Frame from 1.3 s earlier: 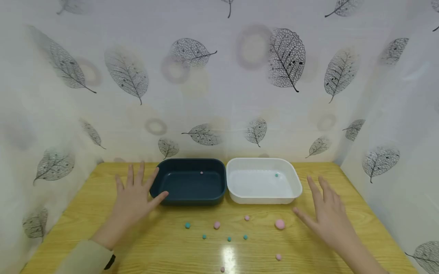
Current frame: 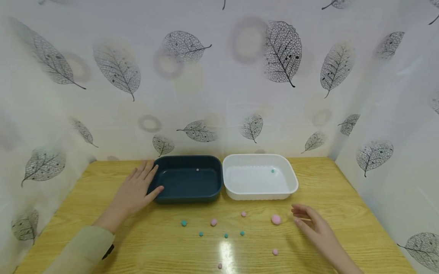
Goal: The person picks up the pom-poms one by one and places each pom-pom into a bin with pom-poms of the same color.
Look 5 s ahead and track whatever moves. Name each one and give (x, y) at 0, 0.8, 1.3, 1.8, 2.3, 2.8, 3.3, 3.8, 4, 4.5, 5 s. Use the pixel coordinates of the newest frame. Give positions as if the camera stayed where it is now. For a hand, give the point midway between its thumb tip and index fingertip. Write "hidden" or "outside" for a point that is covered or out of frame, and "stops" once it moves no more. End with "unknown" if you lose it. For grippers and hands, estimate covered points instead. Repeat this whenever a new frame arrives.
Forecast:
large pink pom-pom: (276, 220) (276, 220) (276, 219) (276, 218) (278, 214) (270, 204) (255, 192) (241, 178) (237, 173) (221, 164) (210, 162)
right hand: (293, 211) (278, 218) (275, 220) (276, 219) (276, 215) (268, 205) (254, 192) (240, 179) (235, 173) (220, 164) (210, 161)

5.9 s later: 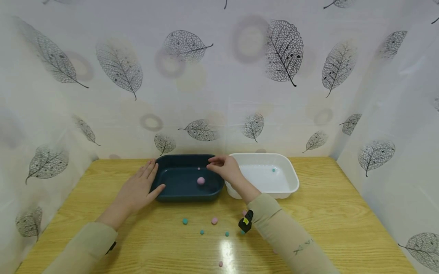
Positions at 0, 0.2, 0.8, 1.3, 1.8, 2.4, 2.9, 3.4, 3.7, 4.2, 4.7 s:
right hand: (207, 164) (208, 164) (220, 163) (238, 174) (258, 190) (273, 213) (276, 231) (274, 244) (273, 248) (272, 252) (271, 247)

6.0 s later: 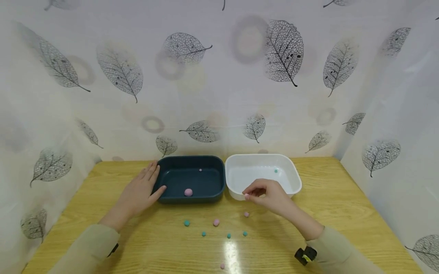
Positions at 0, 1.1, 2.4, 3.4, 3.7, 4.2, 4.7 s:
small pink pom-pom: (246, 196) (221, 163) (188, 174) stops
right hand: (244, 197) (219, 163) (208, 159) (222, 163) (233, 169) (251, 187) (257, 207)

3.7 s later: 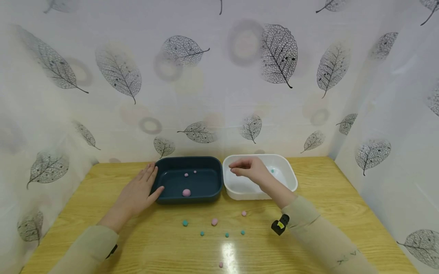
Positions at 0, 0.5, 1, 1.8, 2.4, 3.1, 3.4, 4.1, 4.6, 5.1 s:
small pink pom-pom: (244, 213) (244, 213) (244, 213) (244, 213) (244, 213) (244, 213) (244, 213) (244, 213) (237, 212) (229, 197)
right hand: (230, 169) (249, 187) (255, 206) (247, 213) (244, 214) (242, 215) (242, 215) (243, 215) (236, 214) (227, 199)

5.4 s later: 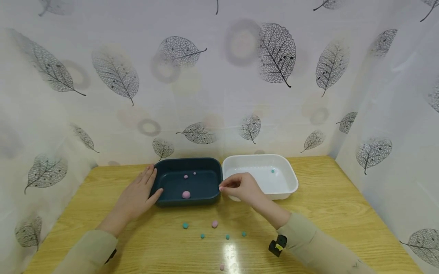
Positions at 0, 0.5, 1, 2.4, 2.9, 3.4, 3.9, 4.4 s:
small pink pom-pom: (222, 189) (211, 174) (206, 165) (196, 196) stops
right hand: (219, 190) (210, 174) (205, 164) (207, 163) (210, 171) (214, 183) (215, 197) (214, 210)

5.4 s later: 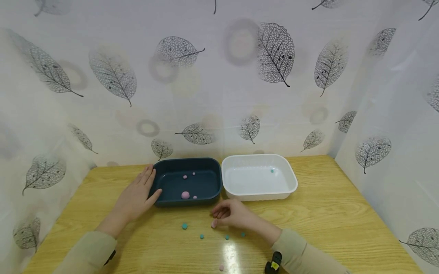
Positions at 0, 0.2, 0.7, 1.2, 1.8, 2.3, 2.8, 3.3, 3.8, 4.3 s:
medium pink pom-pom: (214, 225) (214, 225) (214, 224) (215, 223) (214, 221) (211, 219) (209, 204) (207, 188) (206, 174) (206, 163)
right hand: (212, 220) (211, 222) (211, 225) (211, 225) (212, 223) (208, 219) (206, 205) (204, 189) (205, 175) (204, 163)

